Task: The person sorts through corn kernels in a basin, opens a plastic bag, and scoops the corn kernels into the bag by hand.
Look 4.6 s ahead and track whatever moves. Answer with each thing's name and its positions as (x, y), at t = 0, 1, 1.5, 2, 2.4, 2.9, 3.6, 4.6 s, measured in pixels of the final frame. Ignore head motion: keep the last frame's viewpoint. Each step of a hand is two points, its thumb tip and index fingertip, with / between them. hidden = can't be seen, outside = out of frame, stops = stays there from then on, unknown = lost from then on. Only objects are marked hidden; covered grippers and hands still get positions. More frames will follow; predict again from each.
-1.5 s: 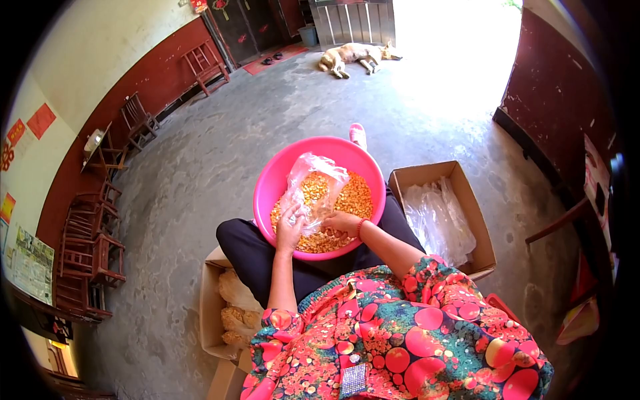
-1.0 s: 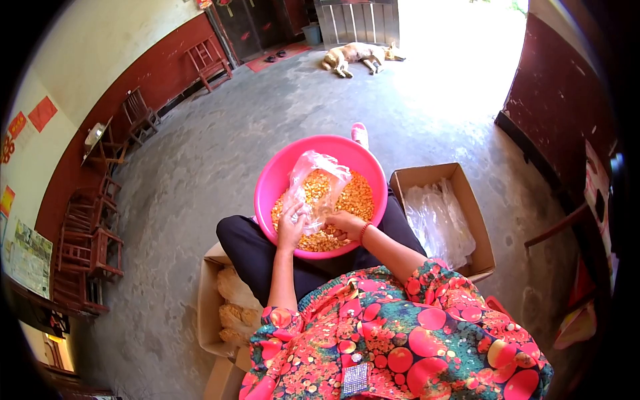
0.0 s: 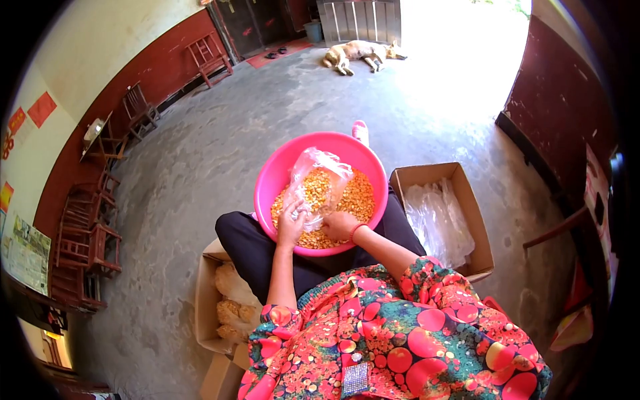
right hand: (326, 228)/(329, 226) (323, 220)/(325, 227) (322, 221)/(321, 228) (314, 194)/(311, 192) (331, 213)/(333, 214) (324, 234)/(329, 231) (323, 221)/(325, 227) (326, 226)/(325, 230)

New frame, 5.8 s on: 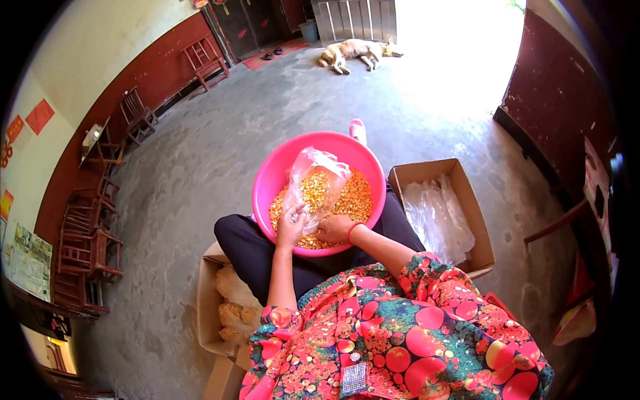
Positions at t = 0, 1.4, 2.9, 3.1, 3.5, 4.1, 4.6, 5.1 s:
right hand: (320, 234)/(325, 230) (322, 231)/(321, 233) (335, 222)/(334, 218) (324, 231)/(329, 229) (321, 222)/(324, 229) (324, 221)/(327, 227) (323, 227)/(326, 233) (320, 220)/(320, 226)

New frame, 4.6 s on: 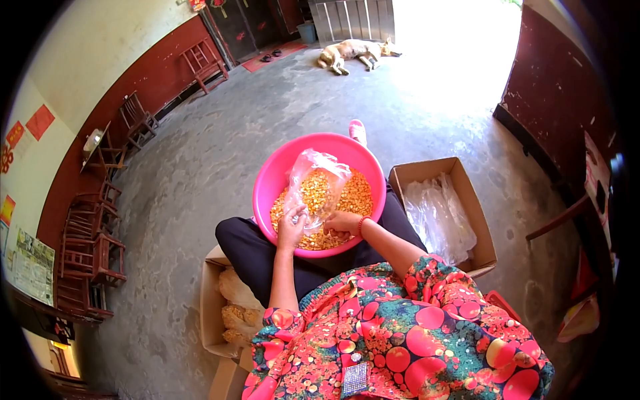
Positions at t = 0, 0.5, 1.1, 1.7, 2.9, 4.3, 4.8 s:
right hand: (324, 228)/(327, 234) (320, 221)/(320, 227) (329, 202)/(330, 202) (322, 229)/(326, 229) (321, 229)/(321, 233) (326, 230)/(327, 228) (322, 224)/(323, 229)

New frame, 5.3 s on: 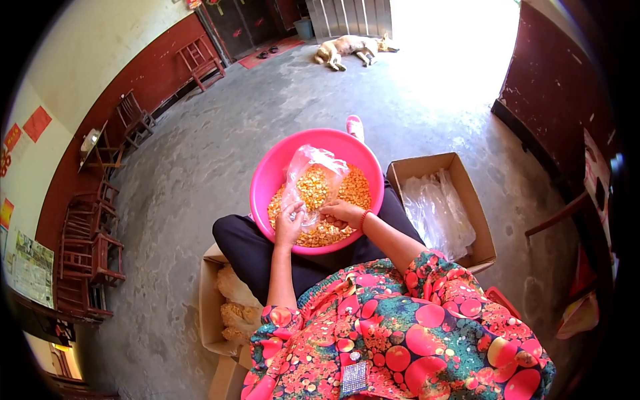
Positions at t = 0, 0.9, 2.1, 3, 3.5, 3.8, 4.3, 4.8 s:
right hand: (321, 212)/(324, 220) (322, 219)/(322, 224) (309, 192)/(311, 190) (321, 232)/(325, 229) (319, 219)/(324, 227) (322, 213)/(326, 221) (320, 226)/(321, 230) (321, 222)/(322, 227)

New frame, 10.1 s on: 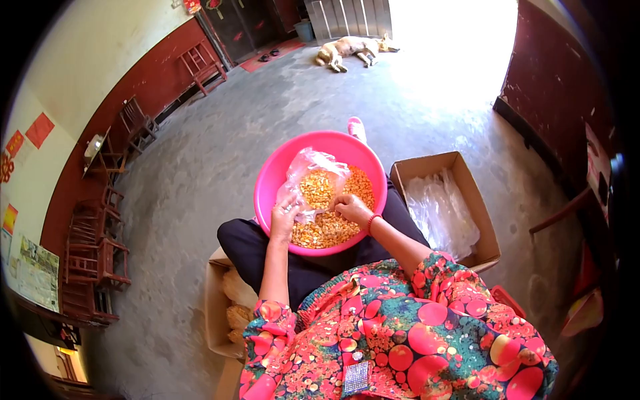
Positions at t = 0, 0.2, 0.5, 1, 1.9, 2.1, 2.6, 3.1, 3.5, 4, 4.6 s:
clear plastic bag: (314, 183) (306, 169) (312, 184) (312, 184) (311, 187) (306, 189) (297, 191) (300, 190) (299, 181) (305, 184) (310, 183)
left hand: (299, 206)/(296, 194) (285, 179)/(283, 168) (291, 208)/(288, 195) (294, 214)/(290, 195) (296, 214)/(296, 200) (288, 213)/(288, 199) (288, 211)/(286, 200) (286, 207)/(284, 200) (289, 209)/(275, 193) (300, 208)/(284, 191) (297, 212)/(294, 200)
right hand: (337, 208)/(333, 211) (335, 216)/(332, 217) (335, 221)/(331, 214) (326, 231)/(330, 231) (325, 226)/(324, 228) (324, 219)/(320, 223) (307, 191)/(308, 196) (327, 188)/(329, 196) (328, 178)/(329, 184) (318, 229)/(324, 225) (319, 222)/(319, 227)

